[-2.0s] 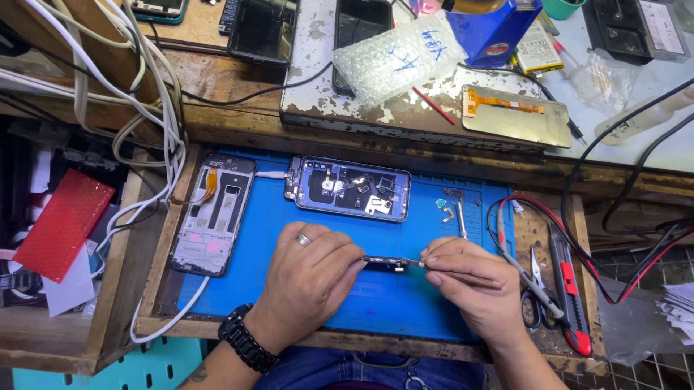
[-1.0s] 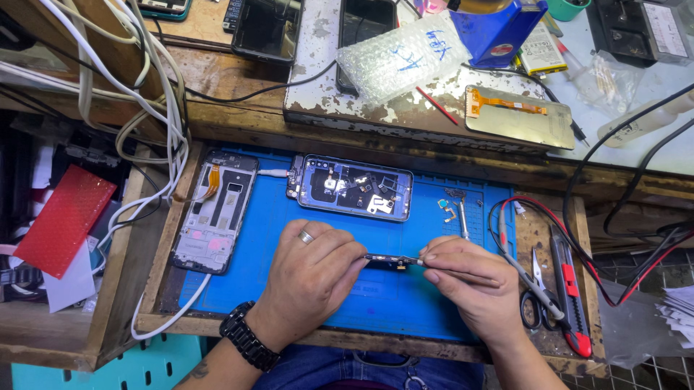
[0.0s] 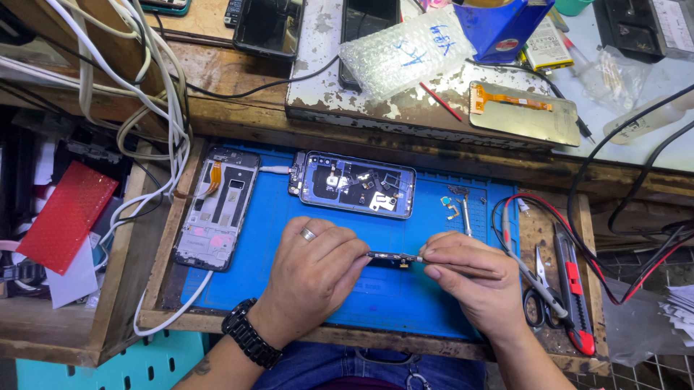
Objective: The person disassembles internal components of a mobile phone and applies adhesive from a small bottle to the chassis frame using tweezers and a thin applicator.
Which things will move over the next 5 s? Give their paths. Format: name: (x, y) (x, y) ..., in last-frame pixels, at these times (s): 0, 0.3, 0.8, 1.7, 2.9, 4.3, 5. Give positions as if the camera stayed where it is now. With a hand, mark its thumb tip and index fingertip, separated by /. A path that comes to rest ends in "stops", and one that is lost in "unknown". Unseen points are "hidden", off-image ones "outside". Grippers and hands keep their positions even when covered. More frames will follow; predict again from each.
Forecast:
thin blade tool with copper-brown handle: (452, 266) (452, 267) (450, 268) (450, 268) (448, 266) (440, 278) (437, 289)
right hand: (428, 275)/(428, 258) (429, 274)/(429, 258) (426, 276)/(425, 259) (426, 276)/(425, 261) (426, 273)/(425, 255) (412, 279)/(419, 261) (404, 279)/(416, 267)

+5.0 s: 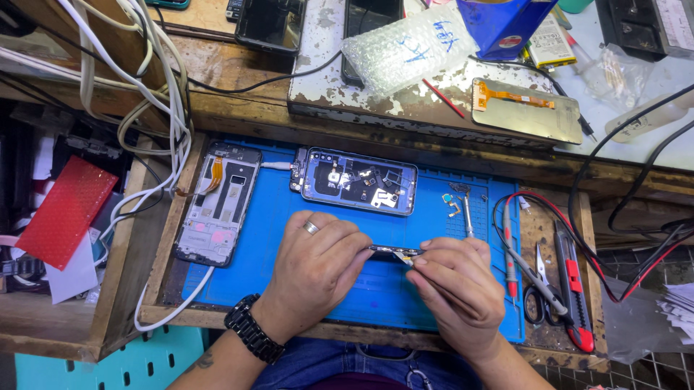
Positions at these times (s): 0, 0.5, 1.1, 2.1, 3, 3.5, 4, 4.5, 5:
thin blade tool with copper-brown handle: (439, 285) (439, 282) (436, 282) (438, 283) (435, 283) (434, 283) (433, 283) (441, 287) (446, 258)
right hand: (407, 275)/(419, 263) (407, 273)/(420, 262) (405, 275)/(417, 262) (404, 274)/(416, 260) (403, 272)/(413, 260) (402, 271)/(412, 261) (401, 270)/(410, 260) (420, 275)/(424, 260) (418, 258)/(423, 234)

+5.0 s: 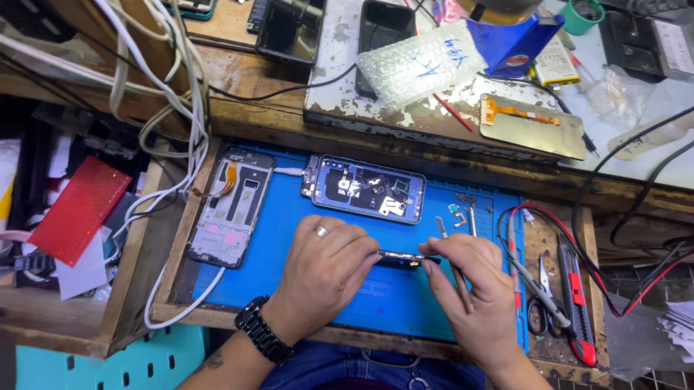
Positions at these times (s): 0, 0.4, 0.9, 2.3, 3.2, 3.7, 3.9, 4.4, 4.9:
phone chassis frame with silver plate and orange ribbon: (386, 258) (385, 258) (384, 258) (383, 257) (384, 254) (390, 282) (389, 281) (380, 283) (377, 288)
thin blade tool with copper-brown handle: (455, 268) (452, 270) (450, 270) (455, 214) (475, 240) (474, 261) (471, 267) (462, 278) (493, 301)
small thin flex cable strip: hidden hidden (405, 260) (433, 214) stops
left hand: (377, 260)/(376, 252) (376, 260)/(375, 253) (376, 261)/(374, 252) (375, 260)/(374, 253) (375, 256)/(374, 246) (385, 277)/(384, 244) (392, 341)/(390, 262) (367, 312)/(377, 265) (368, 318)/(381, 259)
right hand: (428, 267)/(433, 243) (422, 266)/(429, 245) (421, 265)/(428, 251) (444, 207)/(446, 194) (456, 237)/(453, 221) (448, 258)/(445, 244) (447, 263)/(443, 251) (435, 272)/(430, 261) (472, 298)/(464, 272)

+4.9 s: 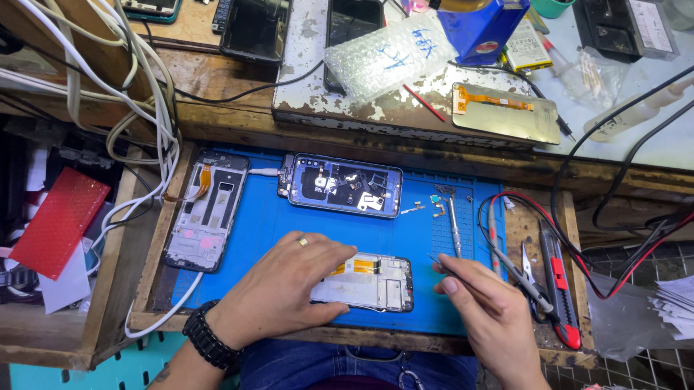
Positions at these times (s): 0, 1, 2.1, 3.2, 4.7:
thin blade tool with copper-brown handle: (468, 286) (439, 328) (433, 328) stops
left hand: (343, 312)/(354, 252) (341, 315)/(353, 254) (342, 314)/(351, 261) (342, 313)/(347, 268) (344, 314)/(343, 272)
right hand: (448, 285)/(440, 259) (420, 331)/(416, 309) (416, 327)/(411, 307) (417, 323)/(410, 307) (422, 327)/(413, 306)

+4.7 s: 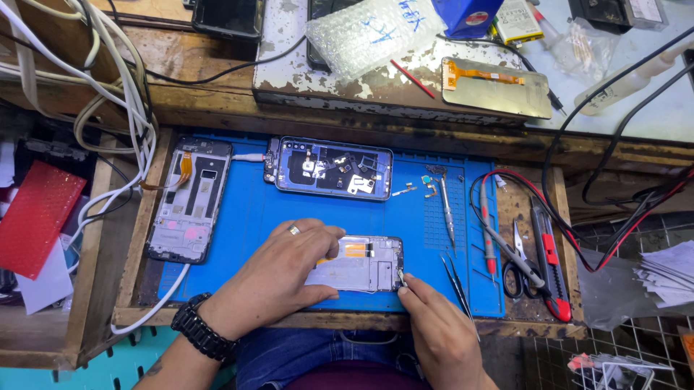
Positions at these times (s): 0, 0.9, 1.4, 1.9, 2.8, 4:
thin blade tool with copper-brown handle: (424, 304) (433, 308) (448, 290) (455, 284) (457, 299) (458, 294)
left hand: (335, 297)/(333, 255) (333, 297)/(329, 256) (330, 290)/(329, 259) (334, 290)/(333, 258) (339, 292)/(339, 237) (338, 294)/(350, 232)
right hand: (414, 308)/(405, 287) (415, 297)/(417, 281) (430, 286)/(426, 267) (434, 277)/(430, 262) (438, 300)/(444, 282) (438, 285)/(445, 272)

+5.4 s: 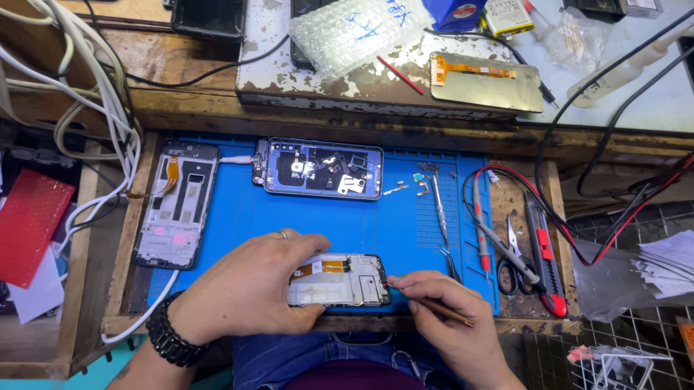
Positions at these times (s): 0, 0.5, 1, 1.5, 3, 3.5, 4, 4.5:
thin blade tool with copper-brown handle: (430, 304) (428, 299) (427, 288) (427, 304) (416, 308) (414, 307) (415, 306) (421, 313)
left hand: (314, 311)/(323, 250) (313, 307)/(321, 253) (311, 311)/(322, 260) (313, 311)/(321, 259) (312, 313)/(316, 262) stops
right hand: (414, 306)/(403, 294) (411, 301)/(401, 288) (413, 296)/(396, 284) (412, 306)/(404, 295) (396, 311)/(390, 293) (394, 308)/(389, 292) (394, 305)/(388, 291) (406, 304)/(404, 292)

